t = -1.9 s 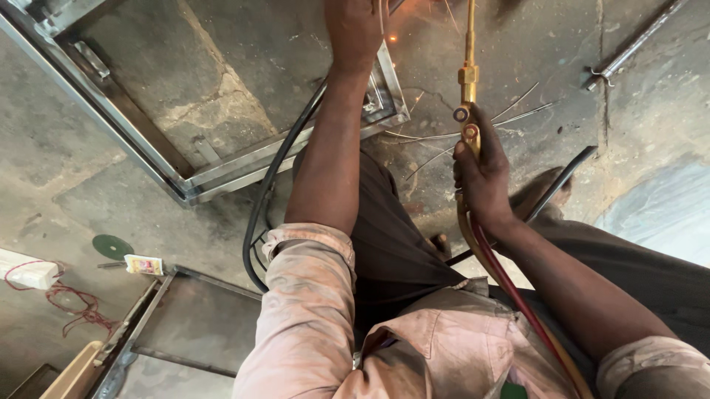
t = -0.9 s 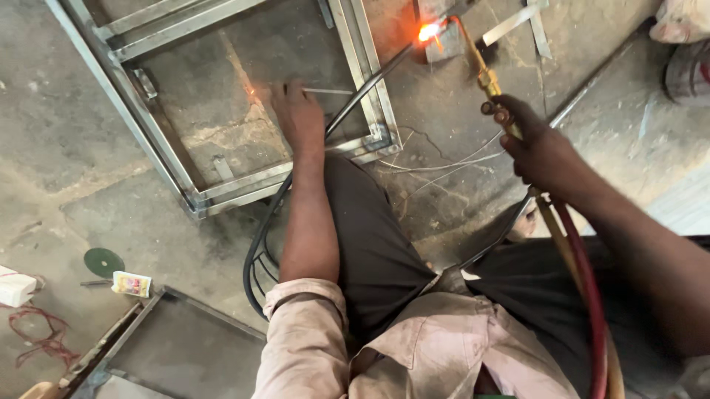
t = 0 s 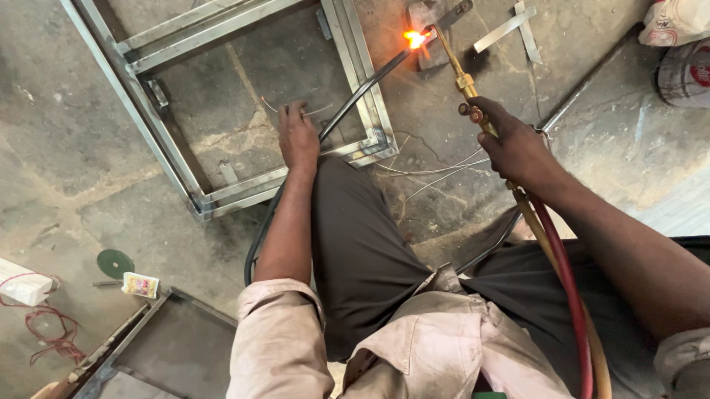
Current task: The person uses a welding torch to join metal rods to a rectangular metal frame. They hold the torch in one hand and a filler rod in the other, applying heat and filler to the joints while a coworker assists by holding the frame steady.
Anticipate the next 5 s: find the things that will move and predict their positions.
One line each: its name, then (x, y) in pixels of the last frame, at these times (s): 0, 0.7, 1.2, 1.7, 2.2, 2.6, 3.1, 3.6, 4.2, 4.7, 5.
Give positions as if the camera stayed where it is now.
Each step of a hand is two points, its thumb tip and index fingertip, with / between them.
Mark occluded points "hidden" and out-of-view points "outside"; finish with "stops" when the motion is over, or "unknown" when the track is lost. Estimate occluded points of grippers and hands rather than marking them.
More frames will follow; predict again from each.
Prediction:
brass welding torch: (475, 105) (478, 109) (478, 148) (484, 149) (492, 147) (490, 146) (488, 148) (492, 148) (489, 145) (478, 141) (475, 132)
black bent metal rod rack: (323, 134) (323, 132) (327, 123) (319, 124) (320, 124) (319, 123) (320, 123) (320, 125) (321, 126) (325, 117) (329, 111)
left hand: (305, 116)/(303, 107) (339, 128)/(325, 119) (320, 118)/(316, 115) (326, 124)/(318, 117) (326, 122)/(317, 118) (326, 122)/(316, 117) (326, 123)/(317, 118) (327, 123)/(316, 119) (327, 123)/(316, 119) (327, 118)/(317, 115) (325, 117)/(315, 112)
right hand: (480, 140)/(471, 106) (482, 139)/(477, 98) (487, 184)/(491, 149) (489, 184)/(490, 151) (493, 178)/(492, 148) (493, 178)/(492, 149) (492, 181)/(491, 151) (494, 181)/(493, 153) (491, 173)/(488, 167) (480, 169)/(478, 168) (470, 161)/(468, 159)

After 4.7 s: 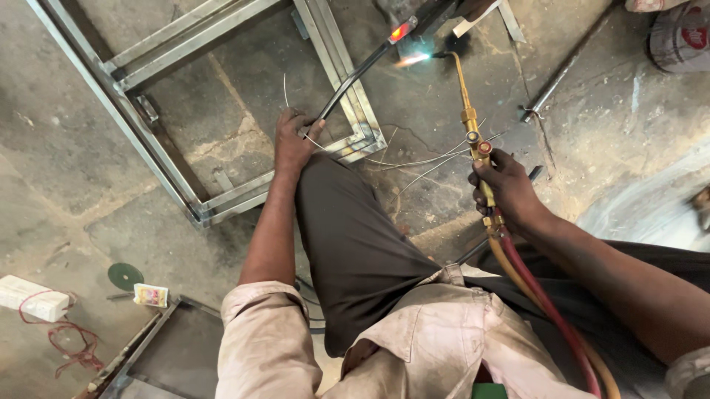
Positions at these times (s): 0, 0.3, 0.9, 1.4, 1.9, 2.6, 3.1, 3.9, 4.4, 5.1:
brass welding torch: (473, 134) (468, 125) (439, 119) (431, 116) (426, 119) (460, 149) (491, 164) (459, 166) (466, 182) (461, 182)
thin filler wire: (296, 124) (295, 121) (280, 115) (279, 116) (277, 118) (277, 110) (274, 105) (276, 109) (278, 120) (279, 123)
black bent metal rod rack: (313, 127) (314, 121) (305, 113) (301, 114) (301, 115) (304, 109) (307, 109) (307, 108) (311, 122) (314, 124)
left hand: (322, 124)/(312, 121) (320, 123)/(310, 119) (309, 114)/(299, 110) (305, 114)/(297, 109) (303, 115)/(295, 111) (303, 110)/(293, 106) (302, 105)/(293, 102) (302, 108)/(291, 103) (306, 119)/(296, 115) (306, 121)/(298, 118)
right hand: (476, 162)/(475, 161) (466, 155)/(464, 152) (436, 146)/(433, 141) (428, 142)/(426, 137) (424, 146)/(423, 136) (458, 177)/(454, 174) (487, 191)/(480, 186) (460, 195)/(451, 192) (465, 205)/(457, 202) (462, 206)/(455, 201)

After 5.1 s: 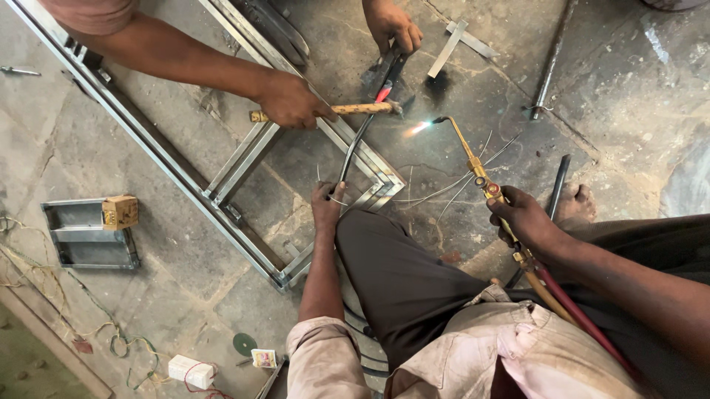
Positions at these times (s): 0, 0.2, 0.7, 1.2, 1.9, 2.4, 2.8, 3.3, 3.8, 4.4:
brass welding torch: (481, 180) (480, 179) (484, 177) (506, 140) (581, 2) outside (608, 2) outside outside outside
thin filler wire: (326, 194) (327, 193) (311, 201) (359, 136) (337, 100) (311, 144) (308, 184) (302, 251) (218, 188) (232, 166)
black bent metal rod rack: (339, 186) (339, 185) (337, 178) (337, 178) (337, 178) (337, 178) (351, 192) (298, 235) (241, 204) (252, 175)
left hand: (344, 184)/(339, 184) (344, 184)/(340, 185) (316, 190)/(317, 181) (356, 132)/(358, 130) (330, 102)/(335, 98) (328, 147)/(327, 144) (355, 191)/(352, 185) (306, 234)/(293, 219) (245, 212)/(229, 183) (256, 190)/(240, 165)
right hand: (489, 202)/(488, 199) (489, 202)/(487, 199) (492, 208)/(502, 194) (513, 168)/(521, 148) (590, 58)/(579, 38) (604, 21)/(609, 10) (645, 51)/(638, 38) outside outside outside

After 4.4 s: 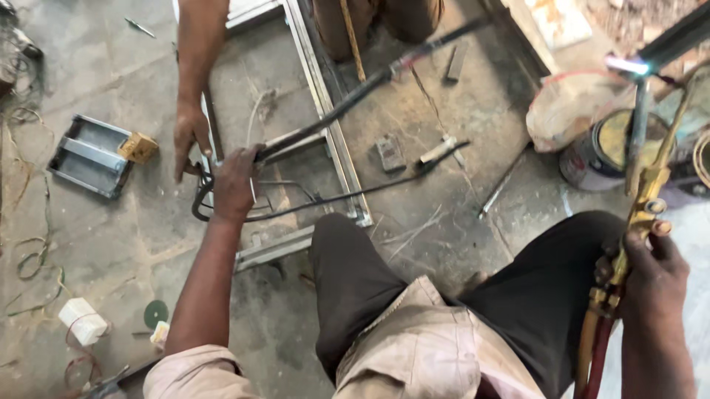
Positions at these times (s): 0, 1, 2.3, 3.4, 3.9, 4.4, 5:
brass welding torch: (648, 203) (687, 181) (555, 149) (530, 157) (527, 160) (523, 162) (514, 164)
thin filler wire: (251, 144) (227, 144) (331, 125) (388, 80) (393, 83) (395, 87) (398, 86)
black bent metal rod rack: (260, 157) (244, 158) (286, 104) stops
left hand: (254, 169)/(257, 146) (233, 147)/(234, 132) (343, 102)/(341, 94) (393, 67)/(398, 56) (397, 69)/(398, 62) (397, 73)/(398, 67) (400, 74)/(402, 69)
right hand: (630, 234)/(628, 228) (681, 227)/(673, 251) (575, 173)/(557, 145) (550, 172)/(529, 155) (544, 176)/(524, 158) (540, 178)/(521, 160) (529, 179)/(511, 161)

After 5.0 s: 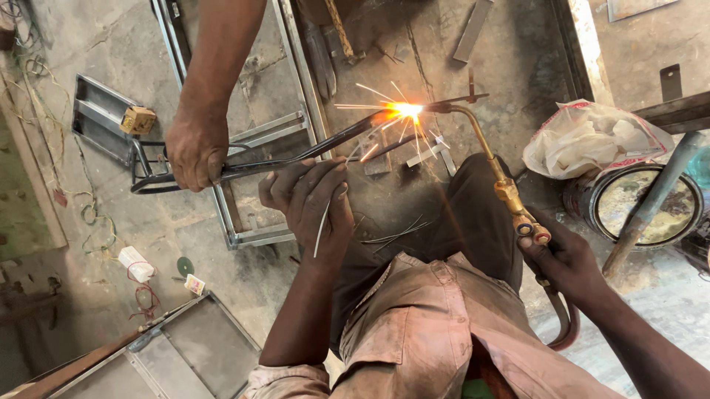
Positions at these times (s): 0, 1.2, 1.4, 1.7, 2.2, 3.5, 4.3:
brass welding torch: (519, 217) (499, 214) stops
right hand: (523, 243)/(521, 209) (505, 242)/(502, 211) (506, 242)/(502, 212) (503, 242)/(500, 214) stops

